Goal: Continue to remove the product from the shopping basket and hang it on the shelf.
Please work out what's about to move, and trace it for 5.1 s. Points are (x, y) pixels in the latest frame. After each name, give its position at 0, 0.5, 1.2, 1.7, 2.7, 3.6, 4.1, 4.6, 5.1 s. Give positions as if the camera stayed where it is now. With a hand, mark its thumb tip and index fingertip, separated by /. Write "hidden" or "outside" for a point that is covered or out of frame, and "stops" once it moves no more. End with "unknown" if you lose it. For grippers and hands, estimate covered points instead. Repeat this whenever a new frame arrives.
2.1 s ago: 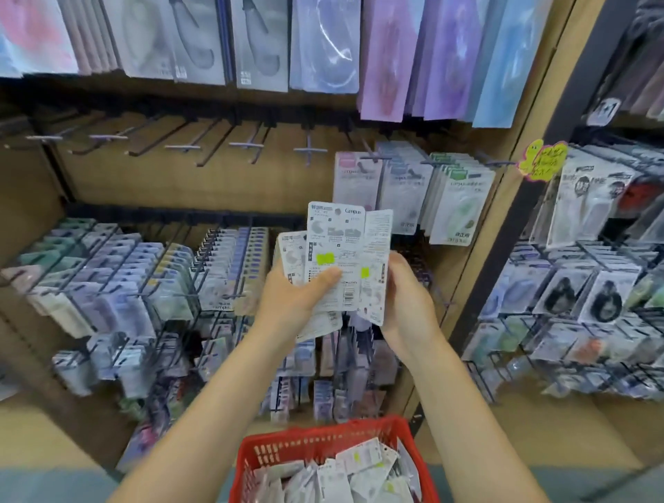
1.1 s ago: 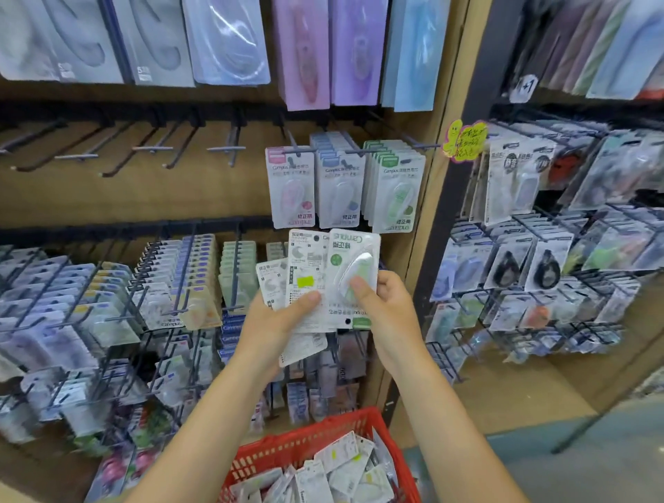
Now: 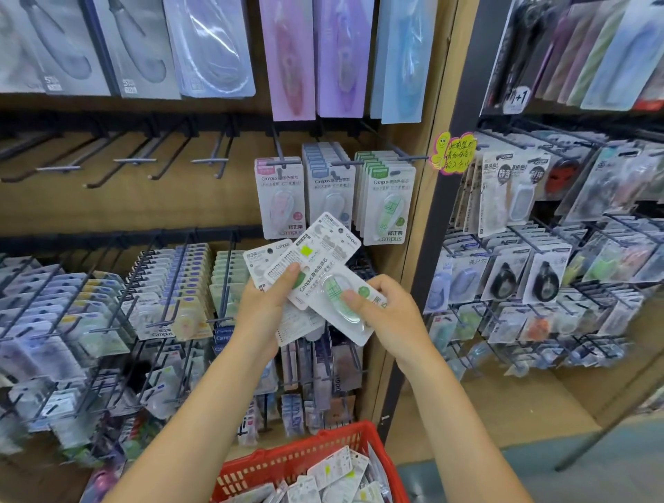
green correction tape pack: (344, 302) (395, 248) (390, 209) stops
pink correction tape pack: (314, 257) (322, 249) (328, 244) (326, 257) (308, 285) (287, 215) (291, 223) (285, 216) (282, 201)
blue correction tape pack: (278, 290) (290, 281) (297, 274) (287, 288) (265, 291) (236, 276) (222, 263) (235, 261) (240, 257)
left hand: (298, 268)/(296, 258) (317, 266)/(308, 248) (324, 263)/(313, 242) (320, 279)/(311, 259) (306, 291)/(296, 264) (244, 271)/(239, 257) (228, 260)/(220, 247) (241, 258)/(231, 246) (236, 259)/(233, 240)
right hand: (343, 290)/(360, 302) (396, 249)/(403, 260) (391, 217)/(386, 228) (321, 267)/(318, 258) (314, 286)/(319, 278) (293, 223)/(294, 205) (295, 228)/(296, 209) (288, 222)/(292, 204) (282, 208)/(312, 204)

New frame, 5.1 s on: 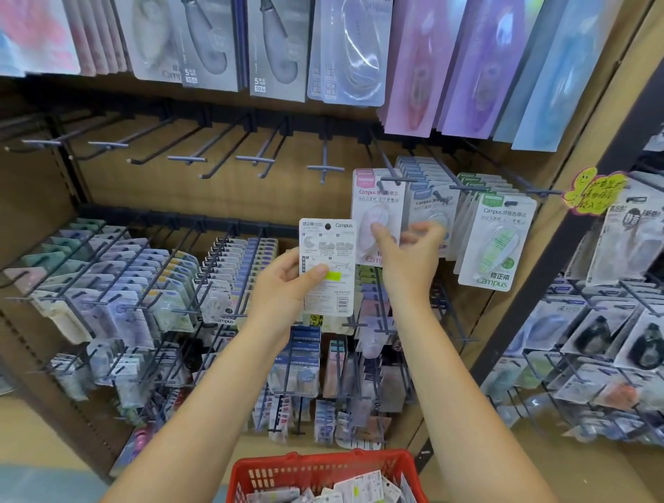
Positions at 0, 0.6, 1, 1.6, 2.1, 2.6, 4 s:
blue correction tape pack: (327, 267) (376, 271) (373, 268) (432, 246) (433, 236) (430, 222) (430, 222)
left hand: (325, 269)/(322, 249) (380, 269)/(371, 246) (384, 281)/(380, 268) (424, 250)/(422, 244) (425, 252)/(413, 223) (428, 246)/(437, 205) outside
right hand: (377, 223)/(408, 223) (388, 279)/(382, 262) (391, 280)/(395, 270) (453, 244)/(440, 241) (466, 251)/(472, 245) (465, 235)/(470, 205) outside

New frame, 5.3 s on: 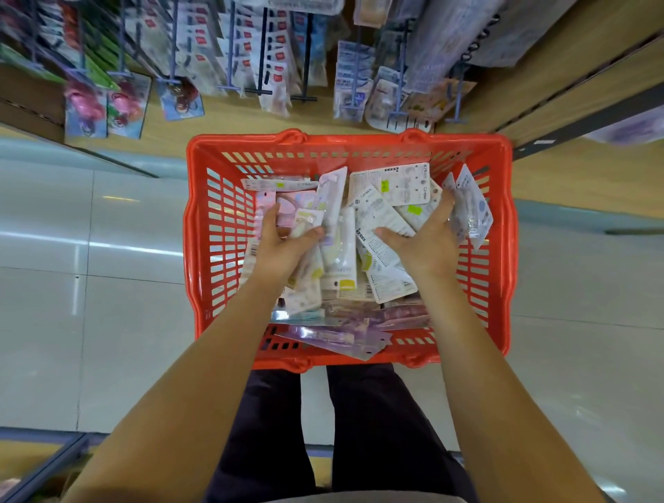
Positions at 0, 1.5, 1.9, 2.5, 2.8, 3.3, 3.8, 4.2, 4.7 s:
green correction tape pack: hidden (431, 216) (524, 114) hidden hidden hidden hidden hidden hidden
yellow correction tape pack: (305, 249) (301, 252) (232, 225) hidden hidden hidden hidden hidden hidden
left hand: (322, 229)/(283, 207) (312, 230)/(321, 223) unknown
right hand: (375, 228)/(445, 191) (440, 237)/(439, 203) (554, 151)/(581, 42) unknown

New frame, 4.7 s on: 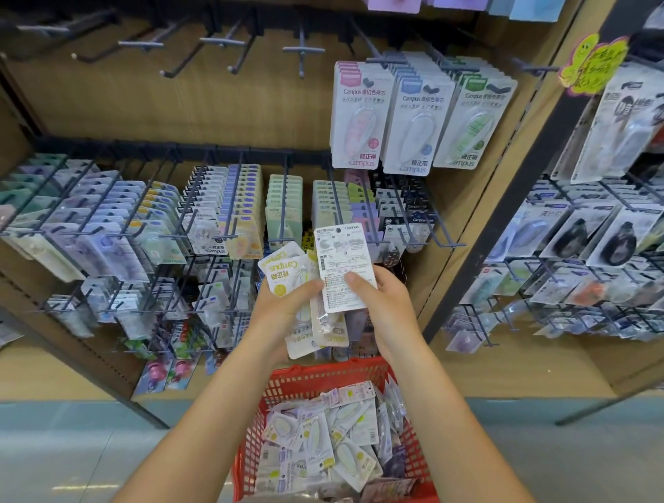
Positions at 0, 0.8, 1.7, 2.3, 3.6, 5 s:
green correction tape pack: (345, 267) (366, 256) (340, 251) (366, 218) (484, 141) (478, 128)
yellow correction tape pack: (330, 316) (330, 297) (312, 255) (323, 216) (448, 170) (441, 163)
yellow correction tape pack: (294, 296) (286, 283) hidden hidden hidden (319, 204)
left hand: (326, 283)/(310, 264) (327, 275)/(294, 256) (332, 248)/(296, 225) (348, 212)/(307, 184) (422, 172)/(395, 148) (350, 173)/(325, 155)
right hand: (349, 275)/(348, 267) (358, 269)/(361, 257) (348, 244)/(340, 234) (363, 218)/(374, 207) (491, 139)/(495, 127) (417, 186)/(417, 179)

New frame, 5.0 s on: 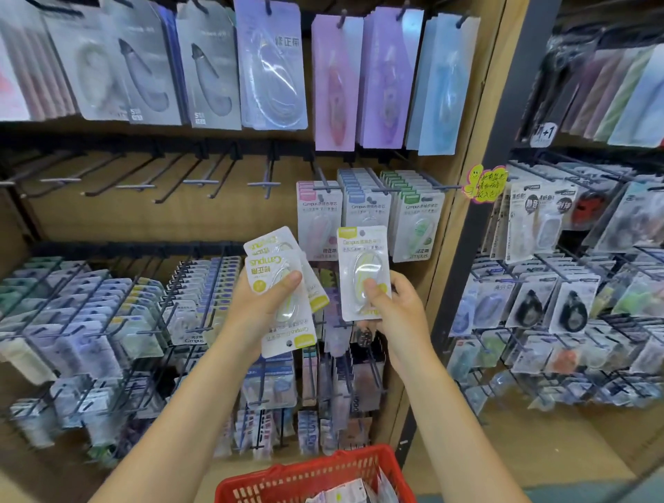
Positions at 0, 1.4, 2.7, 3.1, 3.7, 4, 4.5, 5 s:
yellow correction tape pack: (364, 273) (235, 215) (235, 215) (235, 215) hidden hidden hidden hidden
yellow correction tape pack: (308, 278) (205, 276) (223, 310) (241, 260) (234, 226) (203, 216) stops
yellow correction tape pack: (282, 299) (226, 304) (219, 296) (214, 288) (208, 287) (226, 283) (277, 273) (276, 246)
purple correction tape pack: hidden hidden hidden hidden hidden hidden (235, 296) (211, 280)
left hand: (306, 273)/(288, 256) (246, 279)/(243, 267) (250, 284)/(248, 266) (228, 255)/(226, 245) (219, 260)/(218, 248) (232, 252)/(233, 248) (265, 295)/(261, 268) (212, 271)/(207, 262)
right hand: (367, 278)/(367, 271) (276, 289)/(275, 293) (262, 287)/(268, 269) (275, 253)/(283, 234) (281, 240)/(295, 217) (225, 307)/(241, 297) (288, 254)/(298, 244) (282, 244)/(278, 225)

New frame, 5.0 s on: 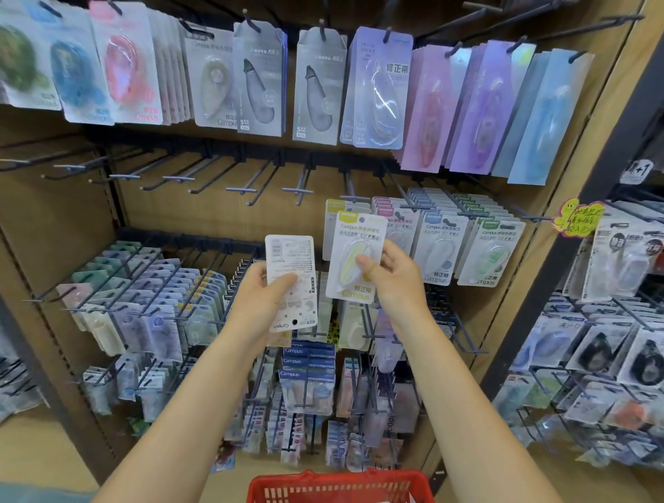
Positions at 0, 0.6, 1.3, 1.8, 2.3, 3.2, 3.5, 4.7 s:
yellow correction tape pack: (356, 257) (351, 243) (348, 223) stops
purple correction tape pack: (292, 282) (303, 277) (349, 276) (339, 269) (331, 265) (303, 242) (303, 234) (301, 226)
left hand: (293, 274)/(289, 265) (303, 270)/(303, 260) (347, 276)/(341, 257) (329, 273)/(324, 254) (333, 278)/(329, 259) (293, 241)/(282, 224) (294, 235)/(281, 200) (304, 374)/(300, 367)
right hand: (361, 256)/(359, 237) (350, 237)/(360, 230) (357, 276)/(354, 266) (354, 278)/(363, 273) (329, 247)/(340, 235) (307, 232)/(310, 232) (307, 229)/(319, 228) (349, 375)/(347, 370)

